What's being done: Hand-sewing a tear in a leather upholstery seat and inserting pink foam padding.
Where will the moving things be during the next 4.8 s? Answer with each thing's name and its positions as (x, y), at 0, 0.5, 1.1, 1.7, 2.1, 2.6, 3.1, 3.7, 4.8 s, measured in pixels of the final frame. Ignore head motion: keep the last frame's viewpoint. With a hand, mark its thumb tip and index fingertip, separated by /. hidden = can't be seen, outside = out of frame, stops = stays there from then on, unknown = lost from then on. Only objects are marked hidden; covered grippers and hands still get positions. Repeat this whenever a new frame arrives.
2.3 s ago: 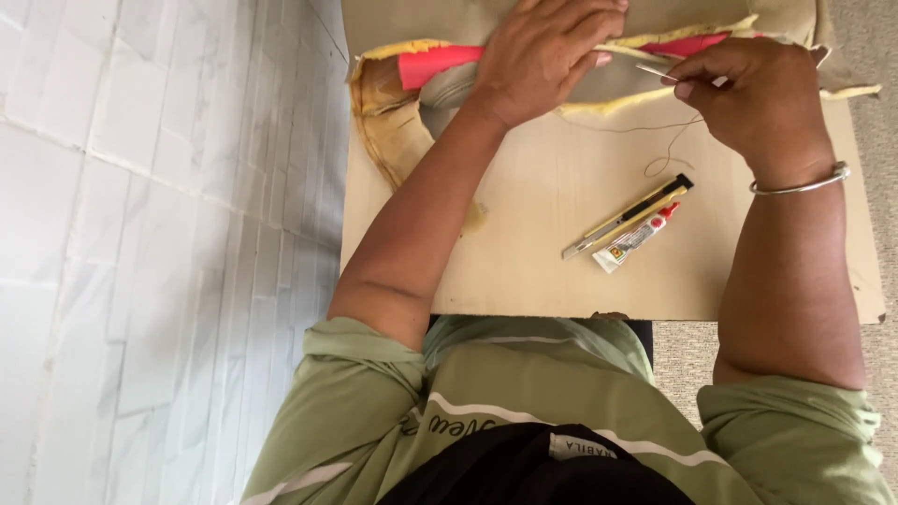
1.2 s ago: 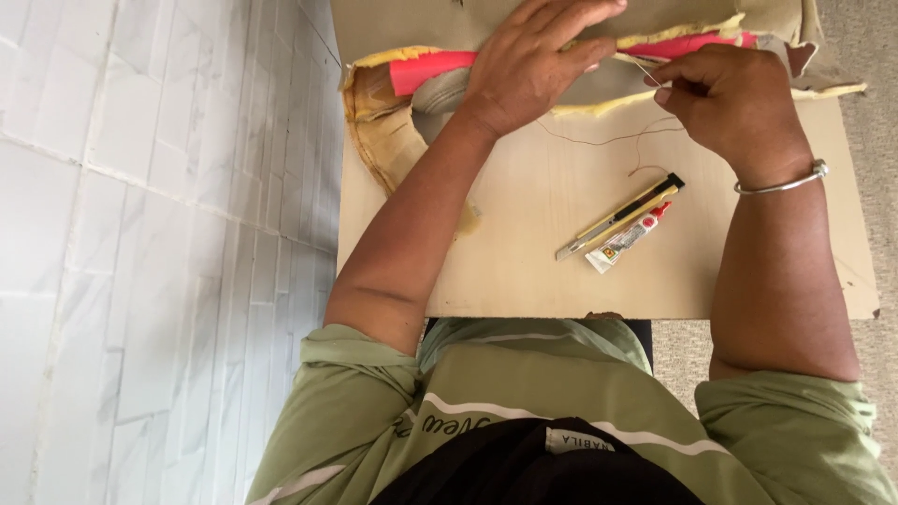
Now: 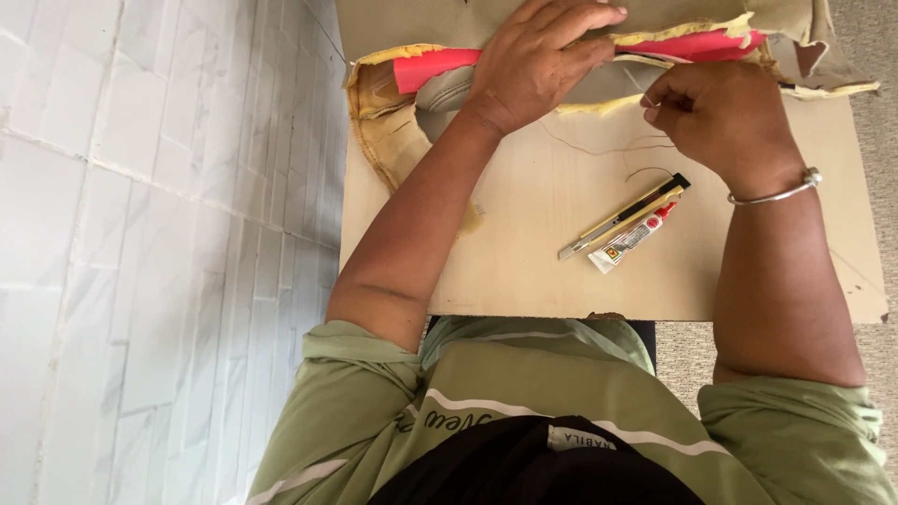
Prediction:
sewing needle with brown thread: (637, 84) (639, 79) (641, 87) (635, 69) (638, 79) (636, 87) (628, 67) (630, 56) (626, 46)
left hand: (596, 40)/(597, 56) (591, 46)/(596, 60) (592, 45)/(597, 60) (599, 46)/(611, 47) (599, 42)/(606, 49) (599, 41)/(602, 54) (602, 42)/(602, 56) (607, 49)/(610, 31) (603, 51)/(608, 32)
right hand: (654, 106)/(651, 102) (651, 100)/(645, 91) (653, 99)/(644, 91) (640, 94)/(640, 91) (643, 97)/(642, 99) (639, 95)/(636, 103) (630, 92)/(630, 99) (636, 81)/(633, 84) (637, 58)/(634, 60)

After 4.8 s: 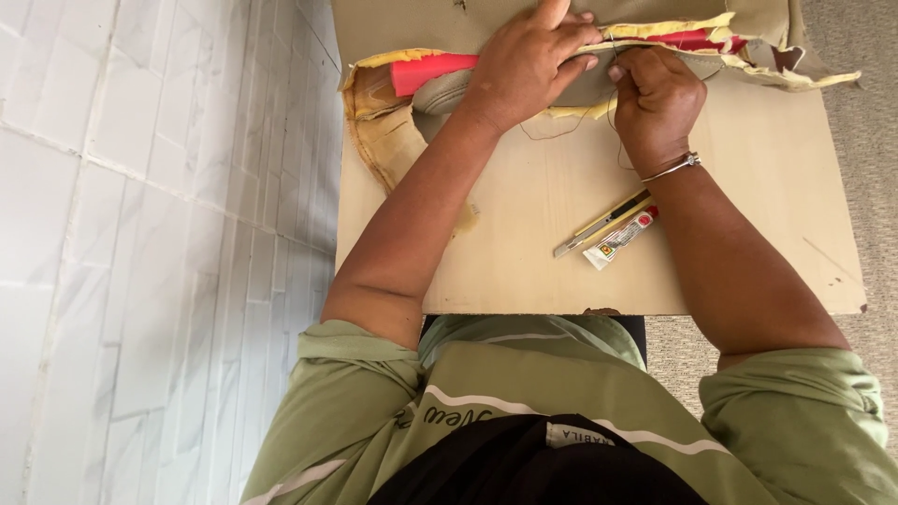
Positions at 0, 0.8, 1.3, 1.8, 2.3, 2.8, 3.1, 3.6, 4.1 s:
sewing needle with brown thread: (613, 52) (613, 38) (611, 47) (611, 53) (616, 31) (613, 39) (613, 39) (615, 25) (614, 45)
beige leather seat cover: (589, 42) (584, 35) (581, 33) (580, 33) (580, 30) (580, 32) (580, 32) (580, 35) (575, 25)
right hand: (622, 65)/(620, 66) (615, 66)/(614, 73) (606, 97)/(605, 90) (603, 98)/(603, 99) (603, 76)/(605, 78) (603, 94)/(603, 103) (601, 89)/(602, 100) (625, 73)/(624, 94) (614, 31)/(617, 25)

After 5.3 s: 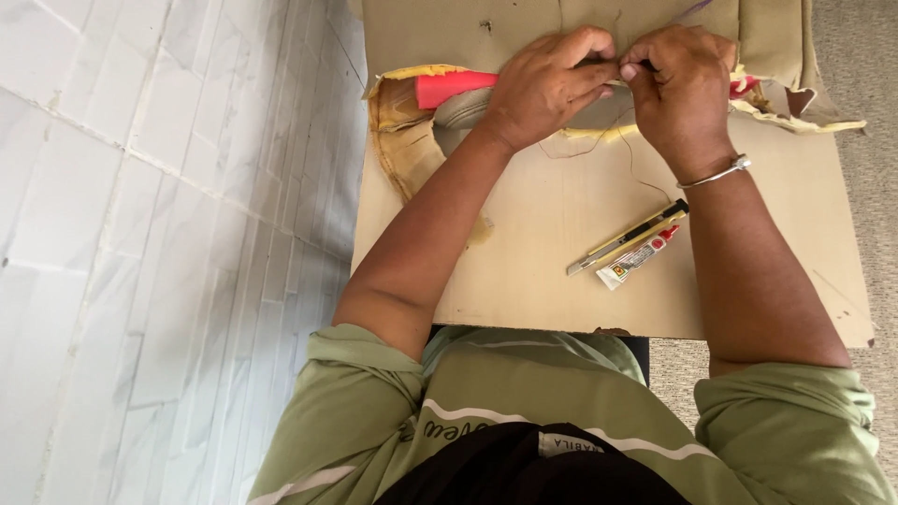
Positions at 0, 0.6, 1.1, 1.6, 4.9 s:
sewing needle with brown thread: (623, 67) (599, 77) (634, 54) (648, 41) hidden
beige leather seat cover: (596, 56) (582, 57) (579, 67) (574, 70) (599, 84)
left hand: (608, 85)/(612, 73) (587, 87)/(583, 84) (600, 92)/(602, 72) (602, 89)/(594, 80) (538, 90)/(539, 80)
right hand: (636, 67)/(628, 73) (607, 73)/(601, 86) (637, 47)/(647, 51) (651, 32)/(659, 35) unknown

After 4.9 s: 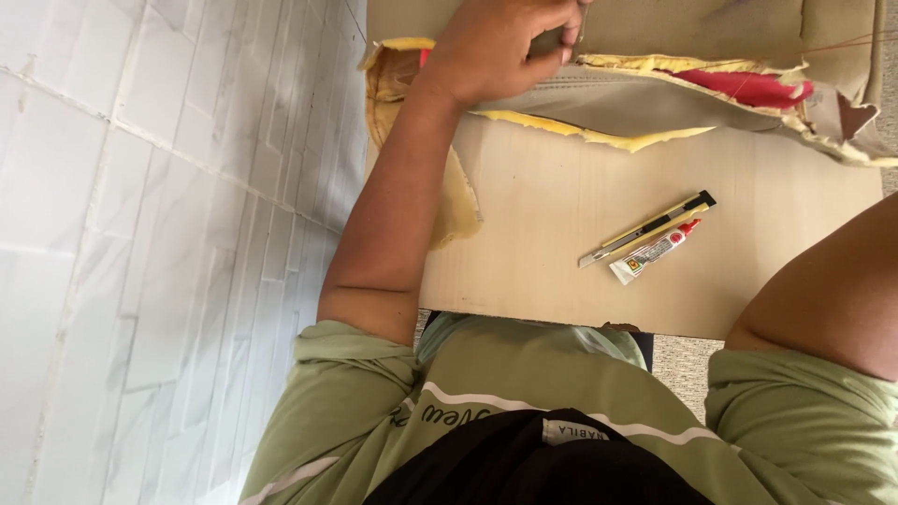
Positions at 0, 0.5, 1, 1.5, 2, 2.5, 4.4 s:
sewing needle with brown thread: hidden hidden hidden (755, 22) (755, 19) hidden (624, 61)
beige leather seat cover: (624, 53) (614, 58) (616, 58) (629, 56) (629, 56) (609, 57) (597, 60)
left hand: (557, 58)/(559, 46) (561, 65)/(561, 58) (672, 70)/(667, 52) (654, 37)/(642, 52) outside (549, 93)/(558, 14) (567, 31)/(546, 62)

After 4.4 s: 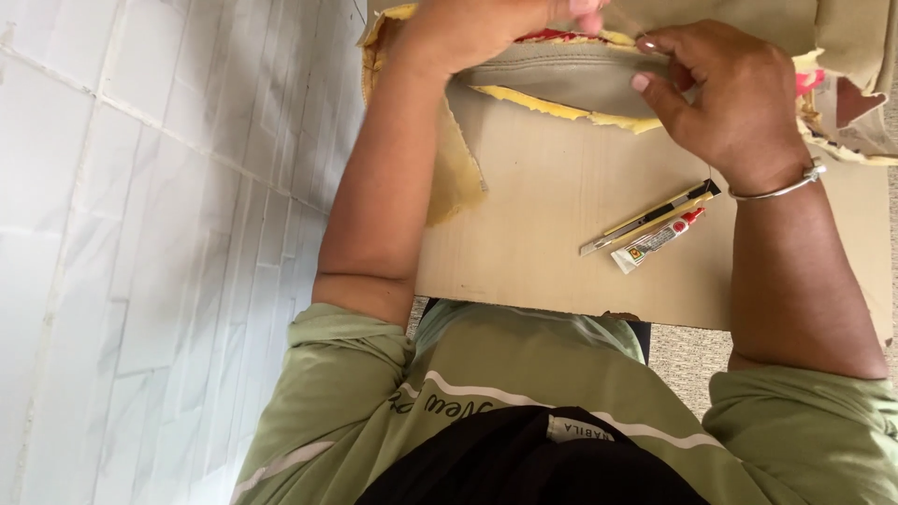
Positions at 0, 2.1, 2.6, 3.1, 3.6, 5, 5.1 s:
sewing needle with brown thread: (645, 43) (689, 74) (708, 61) (707, 62) (707, 69) (684, 73) (687, 65)
beige leather seat cover: (617, 42) (633, 44) (630, 44) (629, 46) (631, 46) (632, 24) (634, 17)
left hand: (597, 6)/(571, 40) outside/(590, 13) (620, 76)/(643, 55) (611, 26)/(610, 31) (548, 32)/(544, 36) outside (602, 5)/outside
right hand: (645, 81)/(644, 45) (696, 75)/(734, 83) (711, 59)/(723, 73) (715, 62)/(735, 81) (708, 69)/(747, 90) (689, 75)/(711, 81) (695, 67)/(707, 71)

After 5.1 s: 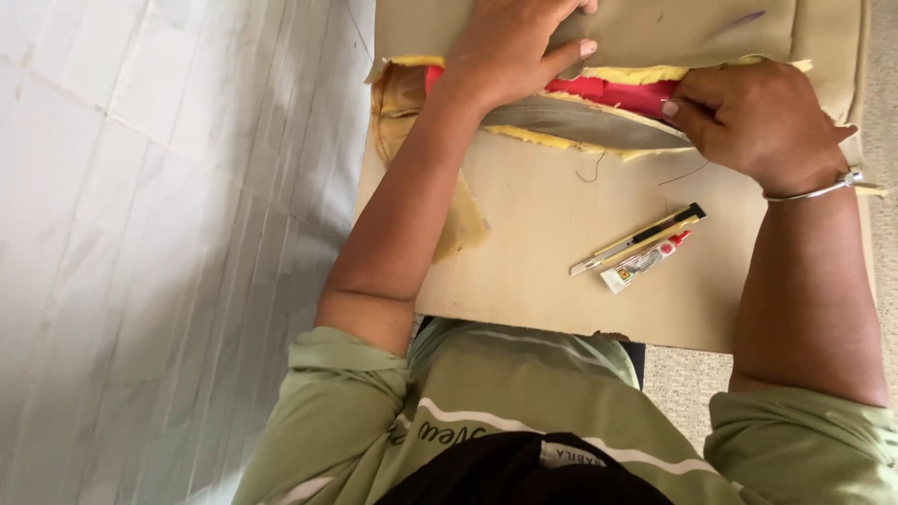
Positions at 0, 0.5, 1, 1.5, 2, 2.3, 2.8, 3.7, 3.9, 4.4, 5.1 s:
sewing needle with brown thread: (666, 101) (669, 87) (662, 87) (668, 79) (661, 88) (665, 87) (659, 93) (673, 110) (686, 104) outside (891, 20)
beige leather seat cover: (617, 56) (616, 31) outside outside outside outside outside (608, 6) (615, 0) outside outside
left hand: (585, 46)/(578, 19) (539, 63)/(535, 61) (533, 71)/(518, 79) outside/(522, 6) (559, 66)/(565, 47) (568, 24)/outside outside (576, 45)/(577, 9) (575, 42)/(577, 4) (570, 47)/outside (571, 44)/outside
right hand: (674, 103)/(685, 106) (676, 96)/(682, 101) (673, 90)/(677, 101) (675, 77)/(682, 98) (668, 86)/(686, 106) (672, 83)/(687, 105) (669, 94)/(665, 93) (676, 115)/(697, 129) (680, 109)/(699, 128) (896, 41)/(864, 68) (876, 23)/(835, 54)

